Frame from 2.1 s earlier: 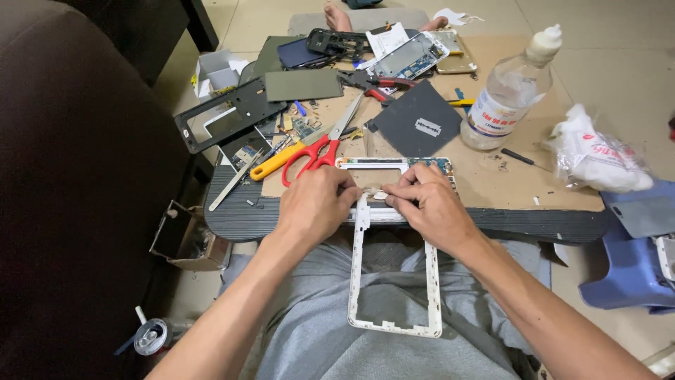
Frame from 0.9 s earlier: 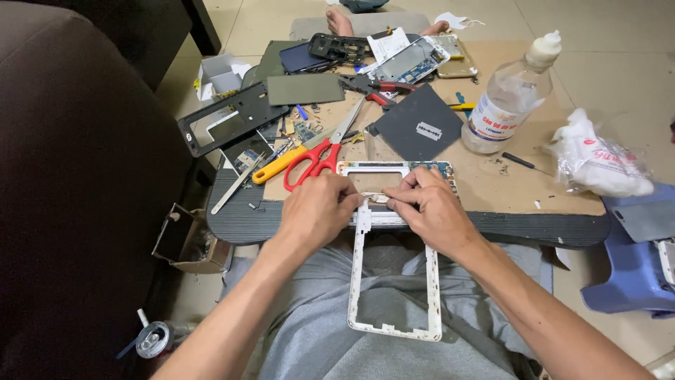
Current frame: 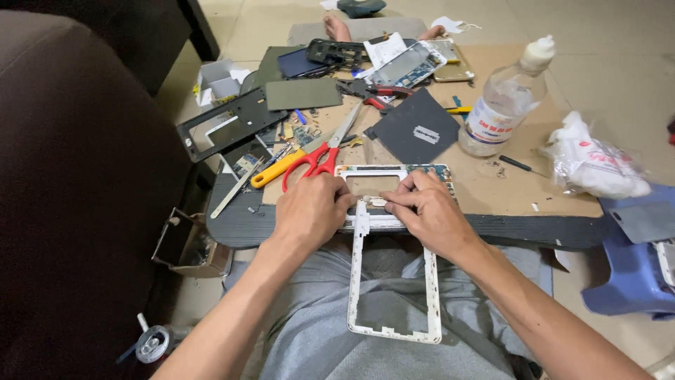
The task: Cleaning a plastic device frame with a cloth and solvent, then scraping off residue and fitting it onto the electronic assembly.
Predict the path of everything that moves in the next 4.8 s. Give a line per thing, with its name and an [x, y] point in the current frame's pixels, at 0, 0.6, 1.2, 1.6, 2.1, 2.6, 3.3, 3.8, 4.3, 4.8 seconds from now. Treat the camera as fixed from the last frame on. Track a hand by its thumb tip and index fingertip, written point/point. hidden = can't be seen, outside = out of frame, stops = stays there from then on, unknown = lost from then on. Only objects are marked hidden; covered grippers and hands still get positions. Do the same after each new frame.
right hand: [388, 207]/[381, 196] [389, 207]/[381, 196] [386, 207]/[380, 196] [374, 205]/[379, 181] [378, 202]/[378, 201] [378, 201]/[376, 200] [380, 207]/[379, 198] [380, 210]/[378, 204] stops

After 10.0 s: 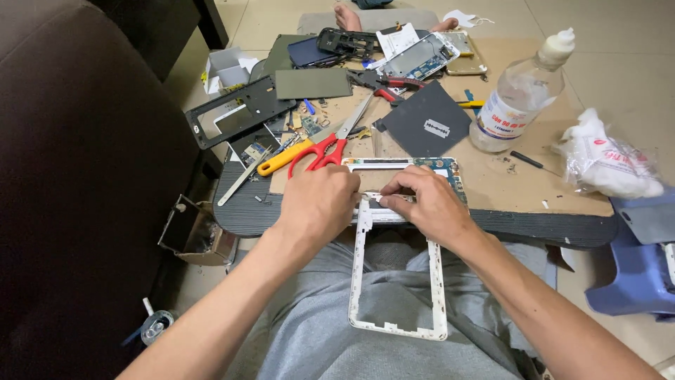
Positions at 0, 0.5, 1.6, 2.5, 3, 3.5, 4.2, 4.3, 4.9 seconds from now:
white plastic device frame: [399, 266] [398, 265] [398, 265] [393, 262] [393, 262] [390, 262] [387, 262] stops
left hand: [346, 195]/[349, 193] [351, 198]/[350, 198] [361, 197]/[355, 202] [360, 197]/[356, 198] [362, 194]/[359, 196] [358, 198]/[355, 204] [364, 197]/[363, 201] stops

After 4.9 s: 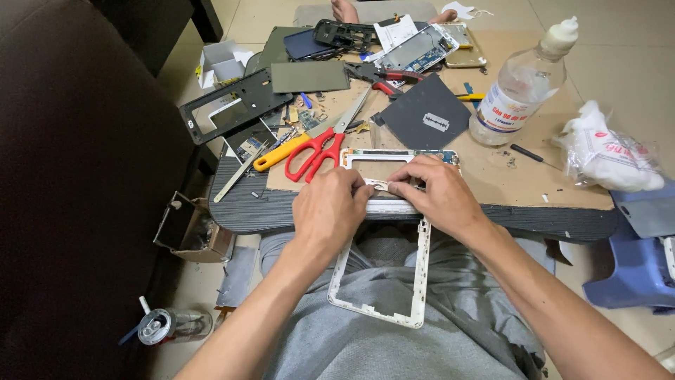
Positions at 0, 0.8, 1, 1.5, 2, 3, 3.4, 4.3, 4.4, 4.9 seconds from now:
left hand: [363, 193]/[361, 195] [364, 187]/[360, 193] [362, 186]/[360, 192] [364, 192]/[362, 180] [364, 199]/[365, 180] [365, 196]/[366, 187] [371, 193]/[363, 191] [360, 190]/[354, 188] stops

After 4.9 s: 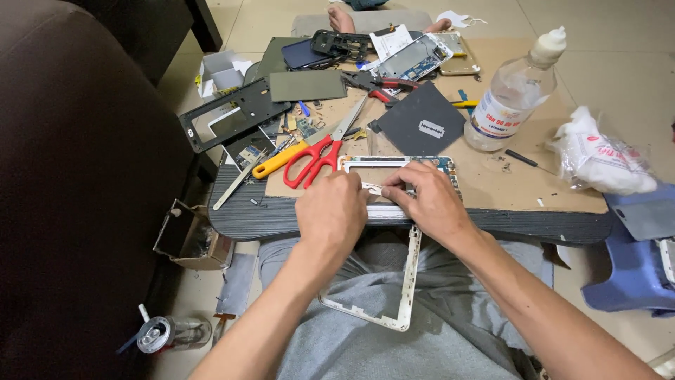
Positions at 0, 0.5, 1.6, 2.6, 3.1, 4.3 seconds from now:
left hand: [361, 195]/[355, 194] [357, 191]/[355, 197] [351, 187]/[355, 188] [354, 196]/[353, 194] [357, 194]/[353, 189] [342, 172]/[354, 160]

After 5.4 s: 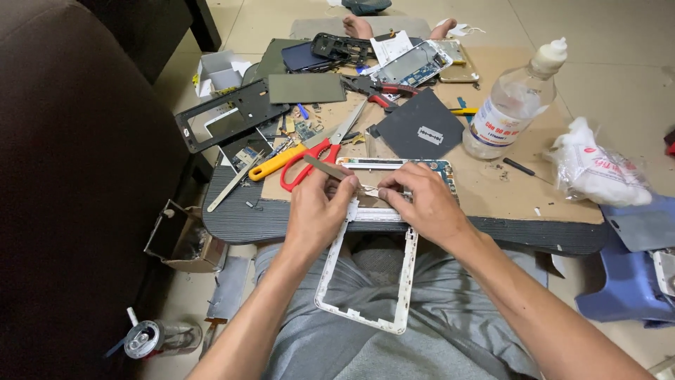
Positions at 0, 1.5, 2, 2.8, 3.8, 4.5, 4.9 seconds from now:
flat metal scraper: [330, 170] [342, 174] [345, 172] stops
left hand: [352, 182]/[354, 175] [362, 184]/[361, 178] stops

